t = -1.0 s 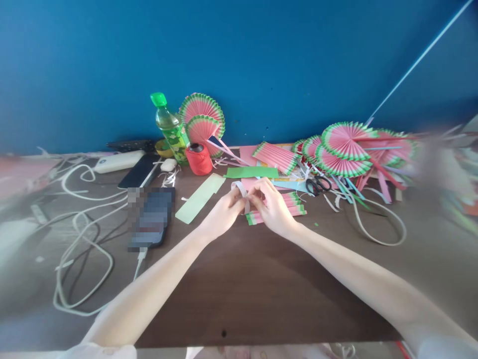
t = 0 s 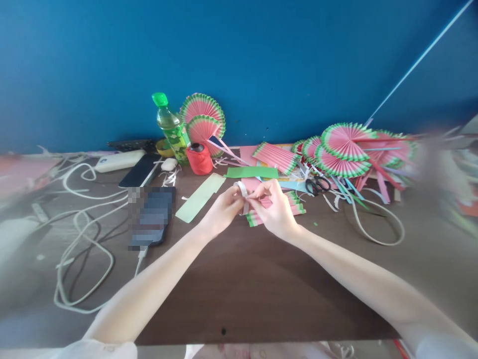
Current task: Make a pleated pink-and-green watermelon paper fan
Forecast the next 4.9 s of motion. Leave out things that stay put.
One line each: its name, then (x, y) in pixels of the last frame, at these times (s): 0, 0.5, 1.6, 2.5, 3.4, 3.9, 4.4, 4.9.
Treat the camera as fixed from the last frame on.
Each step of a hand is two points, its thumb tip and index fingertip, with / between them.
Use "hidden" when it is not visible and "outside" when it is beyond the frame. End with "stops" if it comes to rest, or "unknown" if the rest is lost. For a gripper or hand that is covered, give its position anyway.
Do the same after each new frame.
white tape roll: (242, 195) (240, 195) (242, 195) (241, 193) (249, 207) (249, 204) (226, 181) (214, 193)
pleated pink paper with green edges: (276, 208) (276, 208) (276, 208) (276, 208) (276, 208) (276, 208) (276, 208) (276, 218)
left hand: (249, 199)/(252, 195) (249, 200)/(250, 189) (246, 201)/(252, 189) (246, 202)/(250, 195) (244, 206)/(258, 206) (245, 205)/(261, 203) (227, 188)/(229, 190) (224, 203)/(228, 203)
right hand: (250, 198)/(260, 198) (251, 195)/(259, 194) (256, 189)/(263, 185) (258, 183)/(267, 178) (266, 186)/(264, 170) (268, 187)/(257, 172) (272, 190)/(276, 189) (286, 229)/(273, 205)

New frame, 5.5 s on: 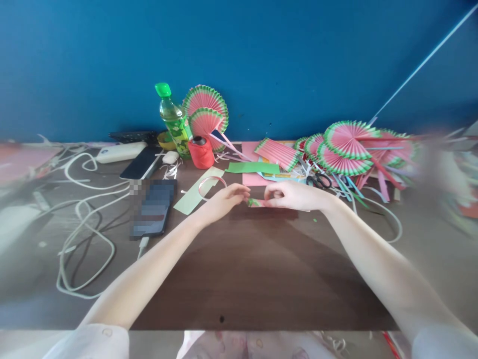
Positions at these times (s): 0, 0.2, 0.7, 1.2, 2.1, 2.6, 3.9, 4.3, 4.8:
pleated pink paper with green edges: (273, 203) (276, 201) (262, 187) (253, 190) (260, 192) (260, 192) (256, 187) stops
left hand: (246, 196)/(250, 193) (253, 204)/(257, 187) (240, 184)/(244, 185) (244, 194)/(245, 191) (264, 217)/(264, 204) (265, 217)/(262, 201) (267, 214)/(262, 198) stops
right hand: (262, 204)/(270, 205) (260, 197)/(268, 201) (279, 163)/(277, 166) (262, 186)/(263, 167) (258, 195)/(256, 175) (258, 197)/(253, 178) (257, 191)/(257, 172) (256, 191)/(256, 172) (256, 192)/(254, 174)

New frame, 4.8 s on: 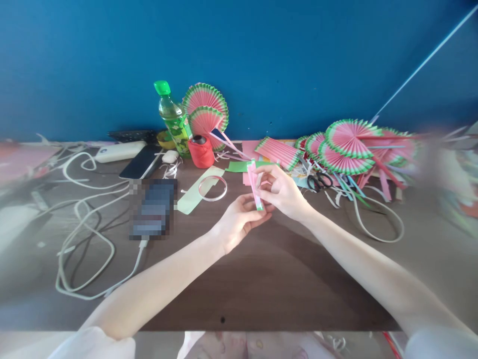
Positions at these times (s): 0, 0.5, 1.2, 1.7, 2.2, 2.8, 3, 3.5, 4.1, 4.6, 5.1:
pleated pink paper with green edges: (255, 186) (255, 187) (255, 186) (259, 188) (261, 192) (262, 195) (262, 195) (261, 196) (259, 190) (257, 197) (258, 212)
left hand: (265, 212)/(261, 197) (263, 211)/(260, 197) (263, 211)/(258, 200) (268, 216)/(261, 203) (272, 219)/(263, 205) (273, 219)/(264, 203) (273, 219)/(264, 204) (272, 216)/(263, 201) (267, 218)/(261, 204) (267, 208)/(266, 206) (270, 219)/(269, 223)
right hand: (257, 191)/(254, 174) (258, 194)/(253, 175) (258, 192)/(250, 177) (262, 182)/(258, 172) (261, 182)/(259, 172) (261, 184)/(257, 175) (261, 184)/(257, 176) (261, 185)/(258, 176) (258, 182)/(266, 168) (256, 192)/(264, 167) (252, 199)/(255, 177)

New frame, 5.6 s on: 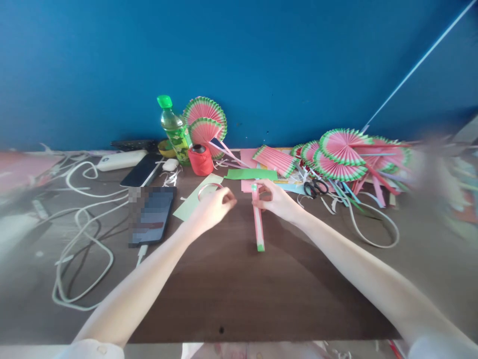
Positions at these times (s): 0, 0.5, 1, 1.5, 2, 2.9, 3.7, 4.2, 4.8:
white tape roll: (211, 192) (213, 193) (212, 195) (212, 195) (212, 195) (216, 193) (247, 197) (245, 197) (242, 197)
pleated pink paper with green edges: (258, 217) (255, 219) (251, 226) (251, 227) (254, 231) (255, 226) (251, 227) stops
left hand: (238, 202)/(234, 204) (222, 202)/(218, 205) (257, 211)/(258, 221) (256, 215)/(260, 224) (260, 220)/(262, 227) (229, 200)/(223, 199) (245, 209)/(241, 211) (244, 203)/(245, 213) (241, 203)/(239, 215)
right hand: (253, 204)/(253, 187) (252, 197)/(255, 191) (248, 203)/(251, 192) (248, 198)/(249, 192) (252, 196)/(252, 196) (257, 195)/(251, 196) (258, 190)/(248, 185) (250, 196)/(254, 197) (252, 200)/(256, 204)

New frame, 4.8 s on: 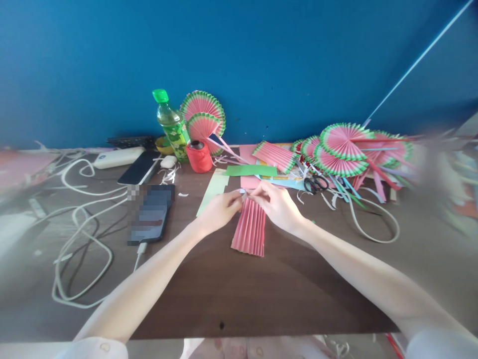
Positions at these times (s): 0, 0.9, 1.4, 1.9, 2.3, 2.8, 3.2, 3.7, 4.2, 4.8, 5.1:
white tape roll: (240, 193) (232, 185) (220, 188) (208, 191) stops
pleated pink paper with green edges: (250, 224) (250, 224) (250, 224) (259, 224) (262, 216) (252, 197) stops
left hand: (240, 200)/(238, 212) (229, 189)/(226, 201) (226, 194)/(225, 196) (241, 214)/(258, 206) (244, 195)/(237, 190) (243, 196)/(238, 196) (243, 196)/(240, 197) (246, 198)/(246, 196) (248, 197)/(249, 196) (248, 196)/(247, 198) (248, 197)/(246, 198)
right hand: (251, 196)/(255, 201) (257, 187)/(259, 189) (253, 200)/(259, 183) (251, 209)/(252, 189) (253, 205)/(251, 185) (260, 192)/(253, 183) (249, 191)/(255, 196) stops

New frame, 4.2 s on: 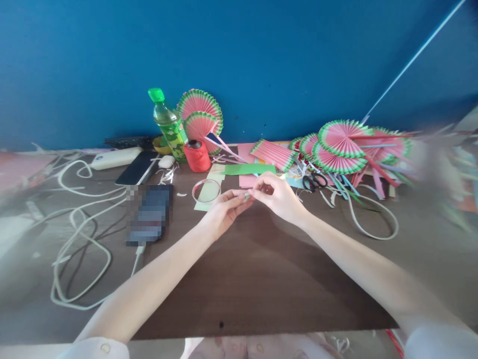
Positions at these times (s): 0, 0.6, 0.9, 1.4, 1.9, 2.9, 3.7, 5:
pleated pink paper with green edges: (247, 194) (247, 195) (247, 195) (247, 196) (253, 195) (266, 211) (270, 218) (271, 227)
left hand: (246, 196)/(247, 195) (246, 195)/(245, 197) (246, 196)/(244, 197) (248, 196)/(245, 199) (244, 195)/(242, 196) (241, 194)/(241, 189) (244, 201)/(243, 202) (241, 205)/(242, 207)
right hand: (250, 190)/(256, 195) (251, 193)/(254, 196) (250, 193)/(254, 196) (251, 193)/(258, 197) (261, 190)/(258, 193) (253, 204)/(251, 210) (252, 206)/(254, 215) (250, 209)/(252, 218)

